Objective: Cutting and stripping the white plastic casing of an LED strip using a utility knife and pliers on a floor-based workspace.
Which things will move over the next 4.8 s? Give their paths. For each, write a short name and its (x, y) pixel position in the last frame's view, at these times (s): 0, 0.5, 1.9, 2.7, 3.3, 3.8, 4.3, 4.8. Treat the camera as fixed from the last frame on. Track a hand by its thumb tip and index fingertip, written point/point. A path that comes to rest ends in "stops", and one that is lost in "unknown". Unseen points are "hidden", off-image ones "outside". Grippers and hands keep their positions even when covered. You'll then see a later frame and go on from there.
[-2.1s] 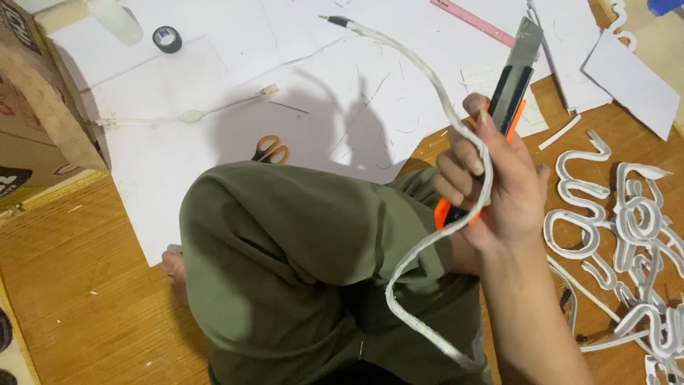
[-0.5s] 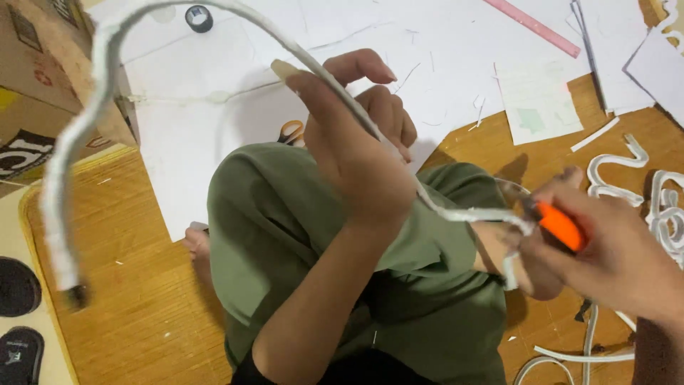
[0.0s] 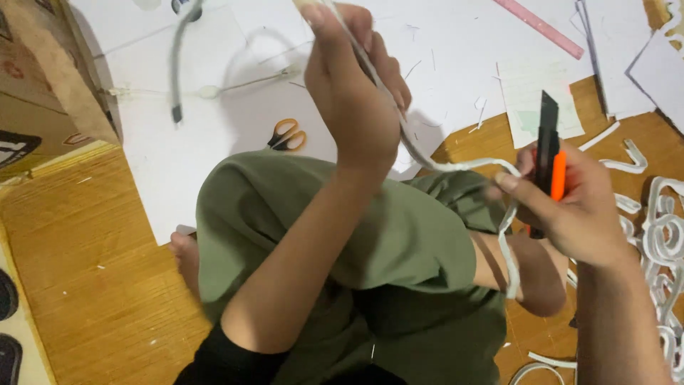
white LED strip with black tip: (366, 62) (342, 55) (339, 85) (330, 82) (330, 85) (326, 86) stops
orange and black utility knife: (547, 171) (446, 228) (415, 216) (456, 201) (441, 222) (431, 218) (429, 213) (423, 208)
left hand: (308, 26)/(369, 47) (297, 33)/(347, 41) (293, 70)/(345, 82) (295, 71)/(338, 87) (295, 62)/(335, 82) (290, 64)/(331, 87) (289, 72)/(331, 89) (287, 70)/(328, 86)
right hand: (501, 184)/(518, 178) (411, 228)/(373, 246) (411, 209)/(397, 212) (443, 202)/(443, 215) (441, 211)/(429, 208) (432, 206)/(421, 203) (429, 199)/(417, 198) (422, 195)/(410, 196)

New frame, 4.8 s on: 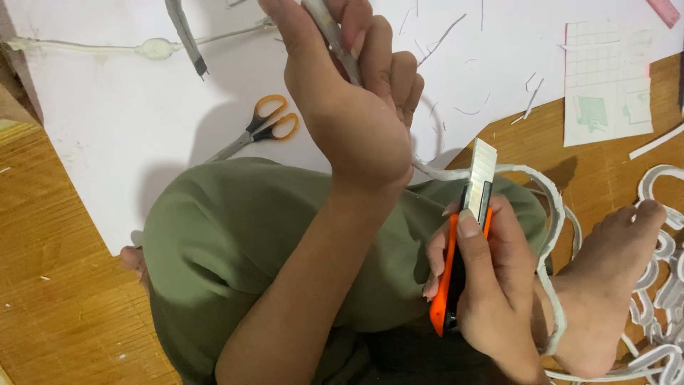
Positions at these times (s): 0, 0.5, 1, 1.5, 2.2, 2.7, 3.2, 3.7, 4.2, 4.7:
white LED strip with black tip: (345, 60) (340, 61) (344, 60) (348, 64) (337, 62) (351, 55) (354, 41) (348, 34) stops
orange and black utility knife: (464, 237) (456, 237) (456, 232) (447, 234) (441, 235) (439, 225) (445, 223) (445, 229) (438, 226) (441, 222)
left hand: (269, 11)/(357, 49) (260, 11)/(350, 44) (266, 11)/(354, 54) (274, 9)/(356, 55) (269, 11)/(350, 52) (267, 7)/(363, 55) (311, 7)/(383, 59) outside/(377, 46) (307, 2)/(385, 56) outside/(384, 53)
right hand: (468, 221)/(447, 212) (463, 218)/(442, 209) (464, 214)/(444, 209) (454, 216)/(434, 212) (448, 213)/(420, 211) (449, 207)/(422, 196) (459, 204)/(431, 196) (457, 210)/(428, 200) (450, 206)/(421, 191) (453, 202)/(427, 190)

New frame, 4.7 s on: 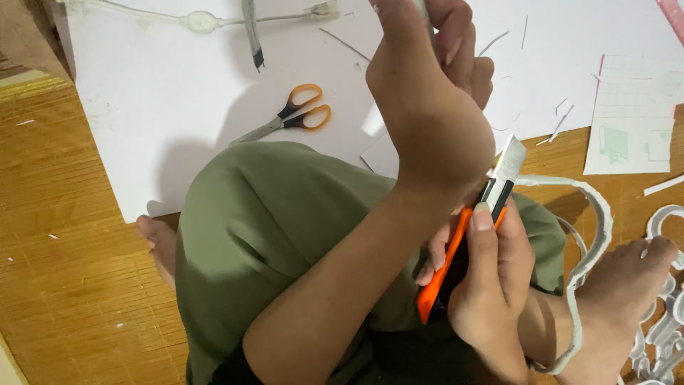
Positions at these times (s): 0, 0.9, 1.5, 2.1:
white LED strip with black tip: (431, 36) (421, 17) (406, 40) (404, 47)
orange and black utility knife: (470, 233) (469, 229) (491, 231) (494, 243)
left hand: outside/(456, 59) (419, 5)/(455, 39) outside/(417, 50) outside/(406, 41)
right hand: (485, 214)/(458, 201) (469, 212)/(449, 209) (494, 210)/(475, 214) (510, 222)/(475, 222)

